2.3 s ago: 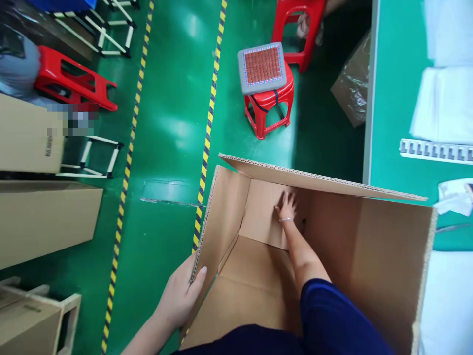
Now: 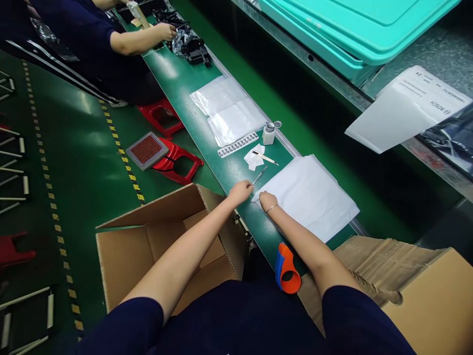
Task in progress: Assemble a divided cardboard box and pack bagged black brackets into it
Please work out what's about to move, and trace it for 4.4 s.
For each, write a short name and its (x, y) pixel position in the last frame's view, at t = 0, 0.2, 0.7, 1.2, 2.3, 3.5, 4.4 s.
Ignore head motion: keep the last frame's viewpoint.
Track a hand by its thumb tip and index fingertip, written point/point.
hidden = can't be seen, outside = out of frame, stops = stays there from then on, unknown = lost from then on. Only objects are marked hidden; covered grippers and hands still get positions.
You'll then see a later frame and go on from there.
white foam sheet: (309, 195) (309, 199) (310, 199) (311, 199) (308, 201) (302, 201) (284, 199)
left hand: (252, 187)/(253, 190) (252, 190)/(254, 191) (273, 197)/(276, 196) (281, 197)/(283, 201) (279, 197)/(283, 201) (283, 199)/(287, 200) (256, 183)/(258, 178)
right hand: (255, 202)/(258, 198) (264, 196)/(264, 198) (286, 189)/(284, 190) (291, 190)/(288, 191) (291, 193)/(289, 193) (296, 193)/(293, 192) (294, 176)/(290, 172)

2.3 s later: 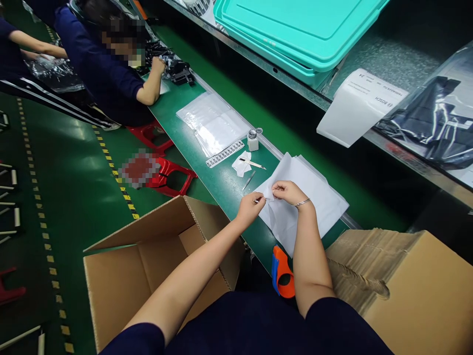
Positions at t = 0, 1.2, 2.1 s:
white foam sheet: (297, 200) (292, 200) (256, 210)
left hand: (263, 199)/(268, 202) (267, 200)/(272, 201) (236, 187)/(238, 182)
right hand: (274, 193)/(272, 194) (278, 192)/(276, 192) (273, 177)/(270, 174)

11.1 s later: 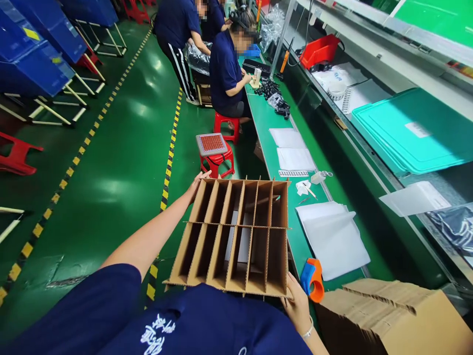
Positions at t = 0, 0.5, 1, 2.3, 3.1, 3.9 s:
brown cardboard box: (236, 247) (236, 247) (236, 247) (236, 247) (236, 247) (255, 232)
right hand: (285, 288)/(285, 271) (275, 300)/(270, 286) (275, 262)/(287, 242) (251, 235)/(257, 230) (246, 227)/(251, 223) (291, 220)/(291, 223)

